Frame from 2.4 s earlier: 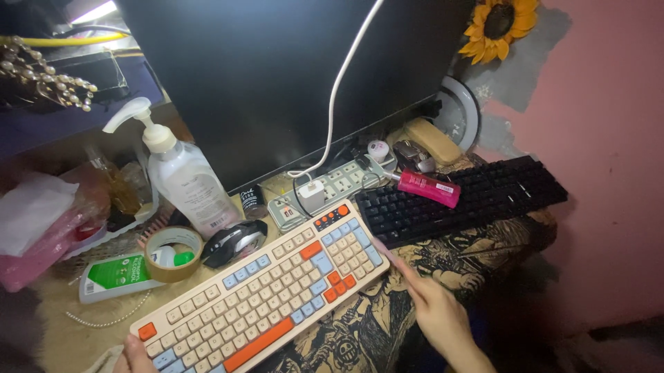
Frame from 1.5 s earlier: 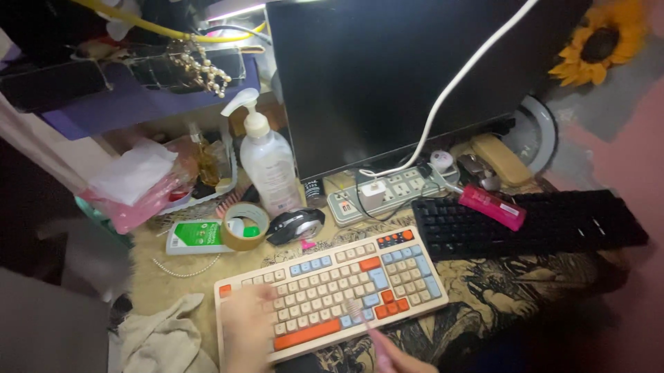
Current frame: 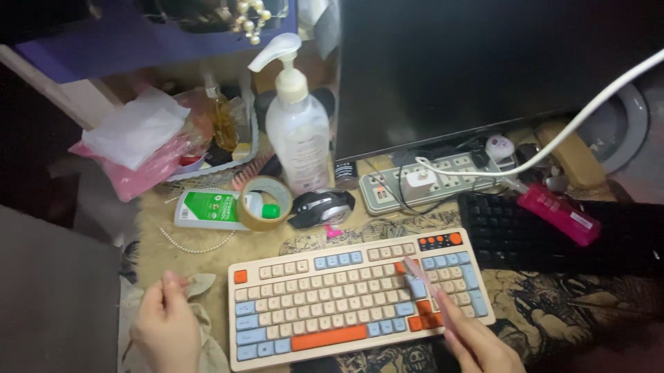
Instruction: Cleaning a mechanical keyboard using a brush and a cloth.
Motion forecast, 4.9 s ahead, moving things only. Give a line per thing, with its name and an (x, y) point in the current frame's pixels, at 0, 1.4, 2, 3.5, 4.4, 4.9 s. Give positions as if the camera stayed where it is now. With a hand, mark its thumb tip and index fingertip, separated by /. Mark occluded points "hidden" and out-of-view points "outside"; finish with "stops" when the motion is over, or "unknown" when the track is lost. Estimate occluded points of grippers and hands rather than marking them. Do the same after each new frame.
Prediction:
cream keyboard with orange and blue keys: (358, 296) (349, 306) (352, 305) (355, 311) (355, 310) (347, 307)
pink toothbrush: (434, 293) (391, 306) (388, 298) (427, 333) (429, 331) (437, 313)
left hand: (177, 278)/(184, 281) (227, 278)/(239, 281) (224, 276)/(236, 280) (228, 270)/(237, 275) (227, 270)/(242, 276) (220, 274)/(232, 276)
right hand: (447, 335)/(443, 290) (434, 341)/(391, 294) outside/(401, 304) outside/(436, 327) outside/(440, 347) (489, 349)/(441, 309)

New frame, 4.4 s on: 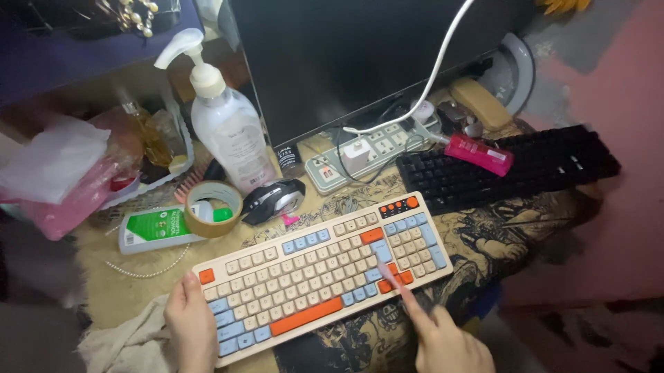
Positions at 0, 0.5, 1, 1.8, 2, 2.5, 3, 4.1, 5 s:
pink toothbrush: (392, 278) (391, 256) (400, 261) (360, 285) (364, 296) (417, 268) (340, 291) (322, 295) (290, 319)
right hand: (428, 335)/(404, 288) (440, 273)/(393, 250) (445, 314)/(406, 262) (404, 325)/(360, 290) (416, 328)/(372, 286) (465, 309)/(440, 290) (378, 341)/(352, 301) (371, 298)/(326, 283) outside/(303, 334)

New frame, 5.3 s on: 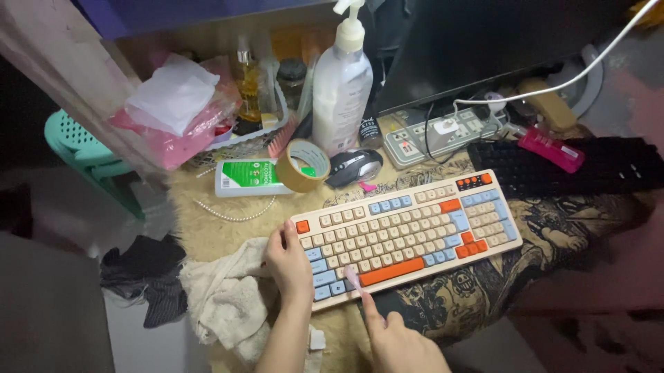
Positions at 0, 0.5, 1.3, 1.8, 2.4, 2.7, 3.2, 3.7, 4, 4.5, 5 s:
cream keyboard with orange and blue keys: (405, 238) (401, 240) (402, 241) (404, 241) (404, 241) (403, 238) (399, 238) (401, 240) (404, 238) (415, 227) (415, 227)
pink toothbrush: (358, 287) (382, 291) (401, 299) (384, 292) (388, 261) (369, 282) (374, 290) (372, 283) (383, 281) (339, 198) (353, 191)
off-white cloth: (228, 298) (228, 298) (228, 298) (228, 298) (228, 298) (228, 298) (228, 298) (228, 298) (228, 298) (228, 298) (286, 269)
left hand: (288, 223)/(295, 225) (286, 222)/(294, 227) (288, 225)/(295, 230) (359, 255)/(354, 267) (224, 220)/(196, 198) (282, 230)/(271, 219) (289, 229)/(278, 222) (290, 227)/(281, 221) (284, 226)/(284, 219) (242, 235)/(227, 212) (279, 256)/(271, 241)
right hand: (384, 342)/(371, 287) (412, 350)/(390, 291) (426, 336)/(403, 299) (404, 327)/(383, 291) (393, 300)/(393, 259) (386, 332)/(378, 284) (406, 334)/(380, 291) (393, 334)/(378, 287) (407, 331)/(380, 274) (356, 209)/(337, 194) (330, 238)/(321, 235)

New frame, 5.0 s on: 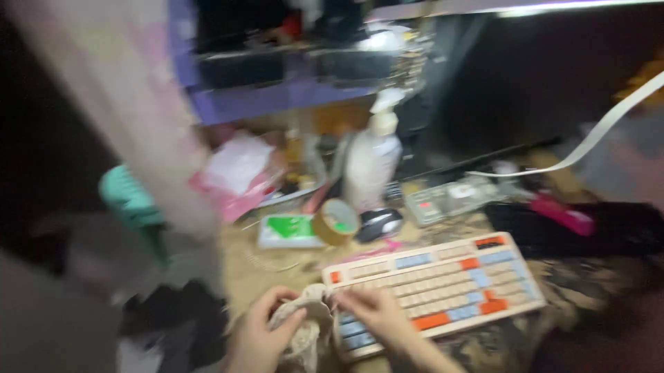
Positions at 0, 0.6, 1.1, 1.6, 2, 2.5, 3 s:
off-white cloth: (306, 326) (507, 239) (548, 224) (605, 214) (390, 266) (327, 307) (297, 325)
pink spray bottle: (560, 213) (560, 213) (547, 197) (562, 247) (541, 275) (434, 323) (492, 296)
left hand: (302, 312)/(294, 299) (426, 273)/(425, 258) (435, 241)/(429, 235) (440, 227)/(462, 228) (287, 251)/(298, 249) (258, 258)/(266, 256) (240, 267)/(255, 267)
right hand: (348, 297)/(338, 295) (484, 224)/(475, 215) (537, 216)/(536, 175) (517, 264)/(509, 213) (510, 290)/(495, 235) (419, 328)/(403, 279) (481, 301)/(484, 265)

